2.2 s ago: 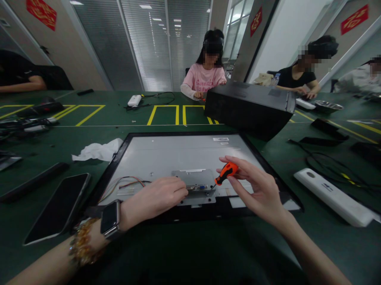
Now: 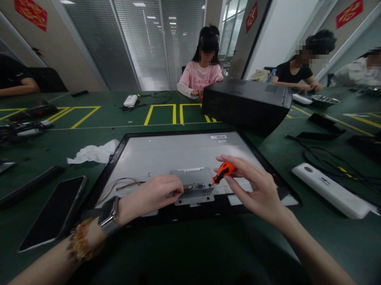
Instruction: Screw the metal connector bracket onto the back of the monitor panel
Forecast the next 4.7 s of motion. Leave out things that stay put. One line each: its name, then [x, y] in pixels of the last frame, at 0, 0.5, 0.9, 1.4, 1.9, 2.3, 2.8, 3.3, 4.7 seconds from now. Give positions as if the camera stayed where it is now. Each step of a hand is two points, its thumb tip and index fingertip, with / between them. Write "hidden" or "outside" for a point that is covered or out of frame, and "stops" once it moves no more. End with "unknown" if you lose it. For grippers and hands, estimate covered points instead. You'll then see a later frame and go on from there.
left hand: [180, 193]/[181, 197] [180, 196]/[182, 199] [181, 194]/[182, 198] [180, 195]/[179, 201] [180, 196]/[178, 202] [176, 195]/[176, 202] [178, 194]/[179, 197] [170, 168]/[177, 160] [171, 168]/[178, 159]
right hand: [230, 179]/[221, 158] [230, 179]/[221, 158] [230, 179]/[222, 158] [229, 179]/[221, 157] [229, 179]/[222, 158] [229, 178]/[221, 158] [228, 179]/[221, 159] [233, 177]/[224, 158] [231, 181]/[230, 162]

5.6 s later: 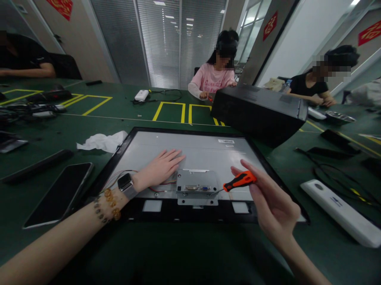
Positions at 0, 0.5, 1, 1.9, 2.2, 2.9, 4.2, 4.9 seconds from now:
right hand: [251, 188]/[250, 169] [251, 188]/[249, 170] [251, 187]/[249, 169] [248, 188]/[248, 177] [247, 187]/[246, 176] [248, 186]/[254, 166] [252, 184]/[254, 162] [251, 187]/[250, 167]

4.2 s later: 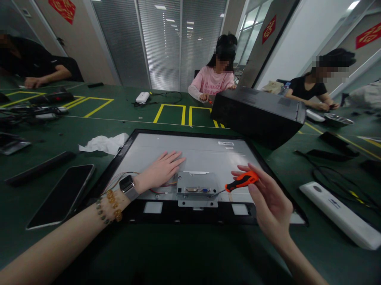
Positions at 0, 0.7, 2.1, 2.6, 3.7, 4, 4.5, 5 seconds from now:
right hand: [251, 186]/[252, 165] [250, 189]/[248, 170] [247, 191]/[250, 170] [247, 191]/[248, 172] [251, 192]/[248, 170] [245, 193]/[246, 173] [246, 192]/[246, 174] [254, 191]/[247, 172]

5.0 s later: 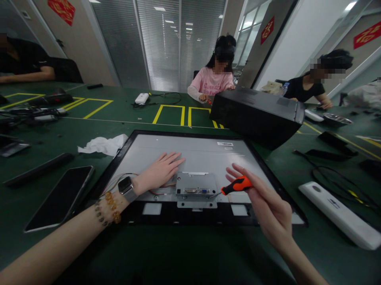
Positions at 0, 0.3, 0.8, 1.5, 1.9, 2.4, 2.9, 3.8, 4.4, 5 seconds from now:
right hand: [252, 192]/[245, 173] [250, 190]/[242, 172] [242, 195]/[240, 181] [247, 192]/[242, 173] [245, 193]/[244, 177] [244, 192]/[243, 179] [245, 193]/[243, 182] [249, 190]/[245, 174] stops

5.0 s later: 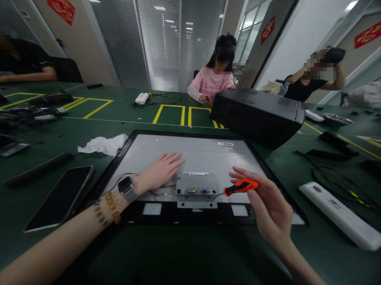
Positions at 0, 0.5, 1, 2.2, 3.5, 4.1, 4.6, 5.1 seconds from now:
right hand: [248, 191]/[245, 176] [251, 191]/[246, 172] [247, 194]/[245, 171] [247, 198]/[243, 178] [244, 195]/[240, 177] [246, 195]/[240, 177] [245, 194]/[240, 177] [240, 196]/[240, 183]

